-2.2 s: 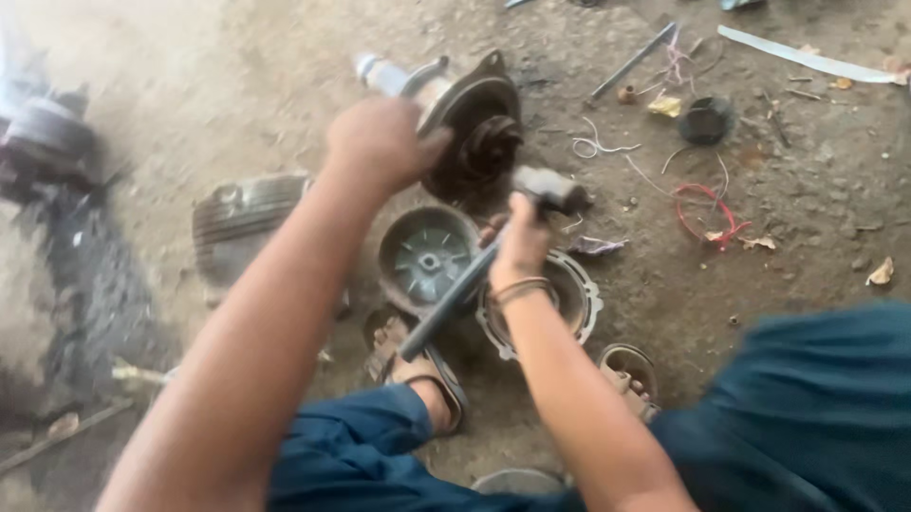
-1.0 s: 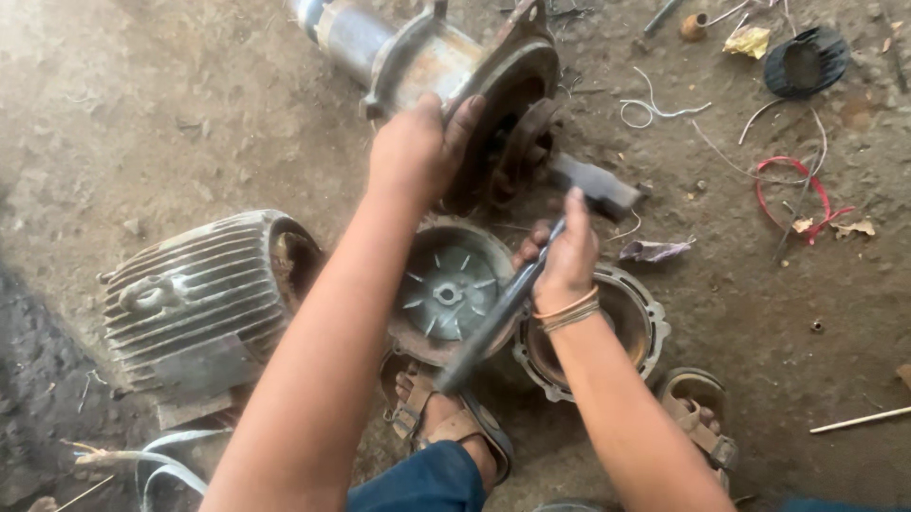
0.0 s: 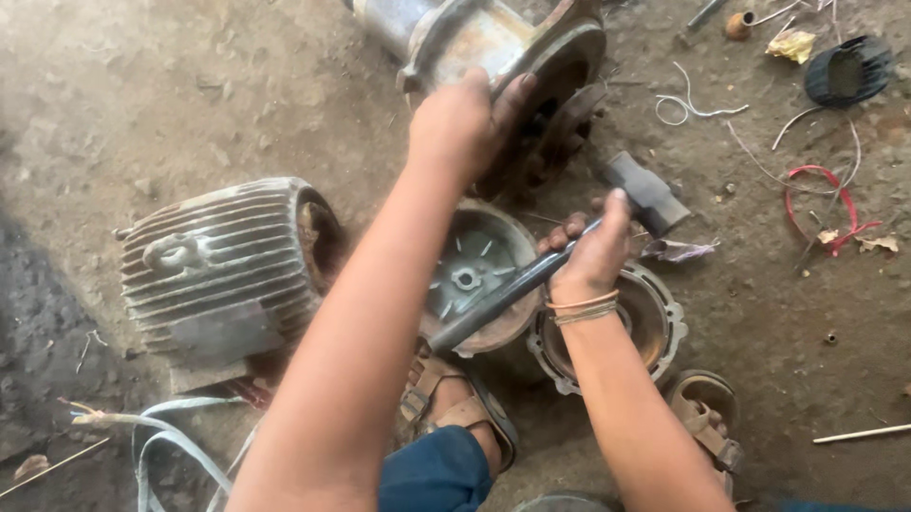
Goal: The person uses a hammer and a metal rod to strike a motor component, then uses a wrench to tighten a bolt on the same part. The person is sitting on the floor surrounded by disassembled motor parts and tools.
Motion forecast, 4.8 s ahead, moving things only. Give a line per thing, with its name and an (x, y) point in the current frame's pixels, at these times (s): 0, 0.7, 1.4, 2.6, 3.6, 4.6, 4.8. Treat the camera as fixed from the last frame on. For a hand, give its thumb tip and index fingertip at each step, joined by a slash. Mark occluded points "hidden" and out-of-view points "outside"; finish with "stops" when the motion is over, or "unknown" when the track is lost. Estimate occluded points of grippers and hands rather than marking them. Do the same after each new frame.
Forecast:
rusty pump housing with rotor shaft and impeller: (505, 74) (508, 77) (505, 74) (515, 82) (522, 139) (541, 128) (525, 135)
hammer with black handle: (591, 239) (570, 240) (590, 236) (584, 248) (649, 245) (695, 286) (673, 279)
left hand: (527, 80)/(481, 100) (526, 84)/(479, 101) (525, 83)/(480, 99) (418, 32)/(415, 22) (384, 140)/(389, 95) (388, 133)/(394, 80) (384, 126)/(390, 77)
right hand: (625, 187)/(599, 201) (590, 185)/(570, 210) (609, 187)/(586, 205) (592, 185)/(583, 212) (622, 232)/(637, 244) (684, 266)/(681, 267) (656, 253)/(654, 261)

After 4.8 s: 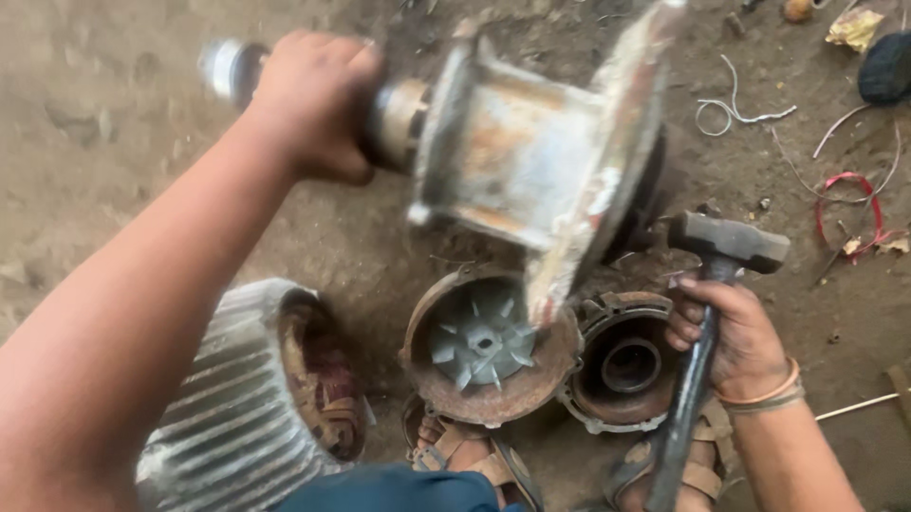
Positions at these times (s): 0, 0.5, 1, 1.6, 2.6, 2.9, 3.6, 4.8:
rusty pump housing with rotor shaft and impeller: (548, 159) (408, 142) (374, 159) (410, 174) (523, 169) (539, 160) (535, 157) (482, 159)
hammer with black handle: (709, 313) (639, 311) (655, 319) (660, 307) (671, 294) (679, 293) (687, 298) (691, 296)
left hand: (361, 154)/(362, 87) (381, 189)/(377, 120) (340, 181)/(326, 127) (357, 201)/(327, 98) (351, 157)/(359, 91) (358, 161)/(361, 100) (364, 160)/(361, 93) (342, 153)/(363, 69)
right hand: (689, 283)/(686, 290) (626, 294)/(621, 287) (633, 294)/(632, 284) (638, 282)/(638, 274) (652, 283)/(662, 295) (671, 282)/(679, 291) (667, 280)/(674, 288) (656, 277)/(658, 274)

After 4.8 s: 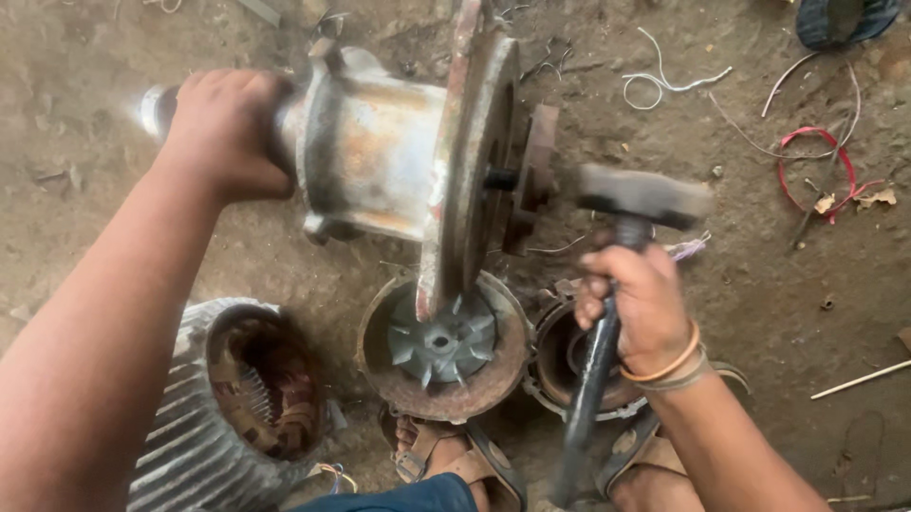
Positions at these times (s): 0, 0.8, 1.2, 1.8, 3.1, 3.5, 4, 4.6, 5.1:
rusty pump housing with rotor shaft and impeller: (420, 159) (485, 127) (489, 139) (440, 166) (329, 161) (331, 157) (348, 164) (334, 157) (328, 153)
hammer with black handle: (621, 270) (637, 256) (647, 257) (653, 279) (566, 279) (556, 274) (630, 264) (561, 266) (567, 268)
left hand: (281, 173)/(288, 92) (305, 173)/(301, 138) (310, 179)/(308, 140) (282, 163)/(284, 103) (284, 176)/(275, 118) (284, 187)/(274, 122) (284, 188)/(274, 114) (282, 193)/(271, 99) (268, 183)/(264, 95)
right hand: (584, 255)/(587, 252) (623, 234)/(635, 244) (632, 241)/(650, 255) (624, 252)/(633, 264) (542, 264)/(541, 263) (532, 269)/(534, 277) (593, 252)/(600, 251) (552, 248)/(551, 242) (543, 266)/(546, 275)

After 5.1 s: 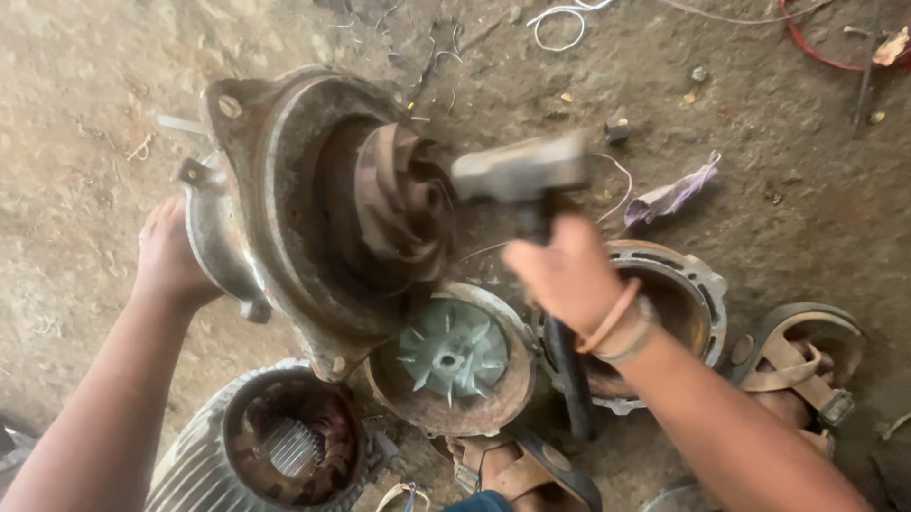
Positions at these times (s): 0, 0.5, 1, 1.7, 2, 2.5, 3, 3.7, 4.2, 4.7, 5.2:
rusty pump housing with rotor shaft and impeller: (299, 213) (324, 215) (321, 205) (320, 210) (314, 208) (307, 215) (315, 215) (352, 201) (367, 198) (355, 211) (356, 201)
hammer with black handle: (541, 249) (592, 236) (520, 256) (589, 229) (584, 233) (549, 234) (525, 252) (580, 231) (564, 232) (594, 224) (630, 208)
left hand: (257, 261)/(225, 190) (279, 261)/(236, 213) (290, 260)/(235, 204) (288, 256)/(239, 213) (279, 262)/(239, 209) (267, 269)/(234, 197) (288, 267)/(229, 204) (291, 252)/(228, 195) (285, 254)/(233, 196) (298, 258)/(228, 194) (296, 261)/(230, 196)
right hand: (512, 256)/(520, 263) (549, 238)/(553, 248) (507, 239)/(517, 246) (547, 231)/(556, 240) (543, 235)/(556, 232) (519, 235)/(524, 231) (504, 254)/(515, 268) (549, 251)/(542, 252) (552, 242)/(556, 248) (557, 238)/(565, 249) (580, 213)/(591, 232)

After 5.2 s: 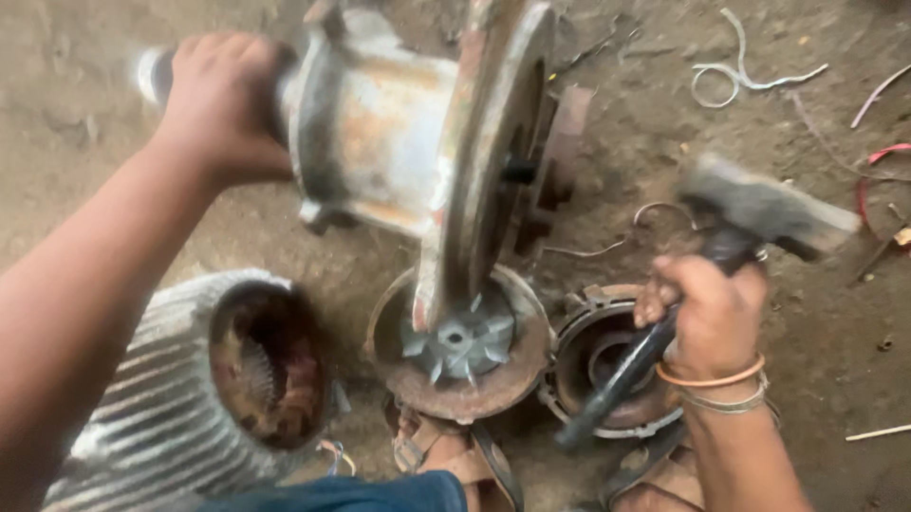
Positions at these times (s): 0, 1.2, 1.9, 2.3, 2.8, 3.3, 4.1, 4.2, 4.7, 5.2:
rusty pump housing with rotor shaft and impeller: (420, 139) (411, 143) (351, 142) (343, 140) (344, 150) (363, 139) (368, 144) (369, 145) (374, 152) (363, 148)
hammer with black handle: (712, 270) (708, 272) (594, 276) (638, 268) (618, 285) (565, 276) (578, 282) (608, 277) (664, 285) (619, 276)
left hand: (328, 172)/(284, 64) (323, 162)/(285, 55) (294, 178)/(278, 77) (279, 165)/(279, 75) (286, 166)/(258, 85) (300, 167)/(261, 80) (311, 167)/(263, 78) (315, 172)/(260, 81) (317, 168)/(258, 77) (307, 163)/(253, 74)
right hand: (660, 256)/(662, 276) (655, 258)/(656, 270) (575, 281)/(579, 281) (598, 255)/(601, 255) (584, 276)/(585, 284) (558, 263)/(563, 272) (564, 267)/(566, 277) (575, 273)/(585, 277) (610, 274)/(616, 278) (595, 259)/(593, 272)

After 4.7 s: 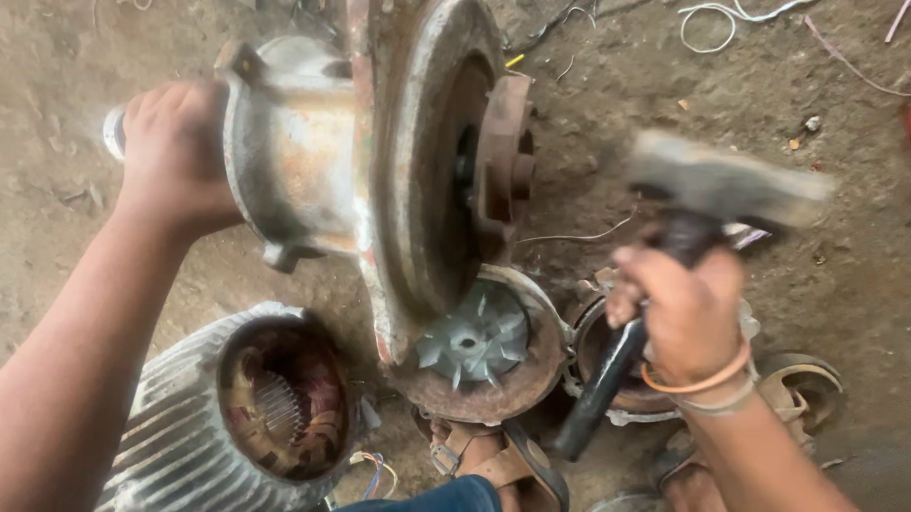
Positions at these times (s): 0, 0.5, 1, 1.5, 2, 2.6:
rusty pump housing with rotor shaft and impeller: (356, 164) (345, 161) (342, 161) (313, 162) (288, 167) (288, 181)
hammer with black handle: (676, 256) (625, 253) (593, 245) (589, 268) (614, 262) (610, 245)
left hand: (302, 191)/(227, 112) (291, 187)/(222, 110) (290, 201)/(220, 122) (270, 200)/(222, 124) (247, 181)/(230, 141) (245, 174)/(228, 118)
right hand: (615, 253)/(622, 255) (596, 238)/(596, 253) (565, 250)/(569, 258) (564, 274)/(567, 284) (553, 267)/(558, 276) (562, 211)/(550, 219)

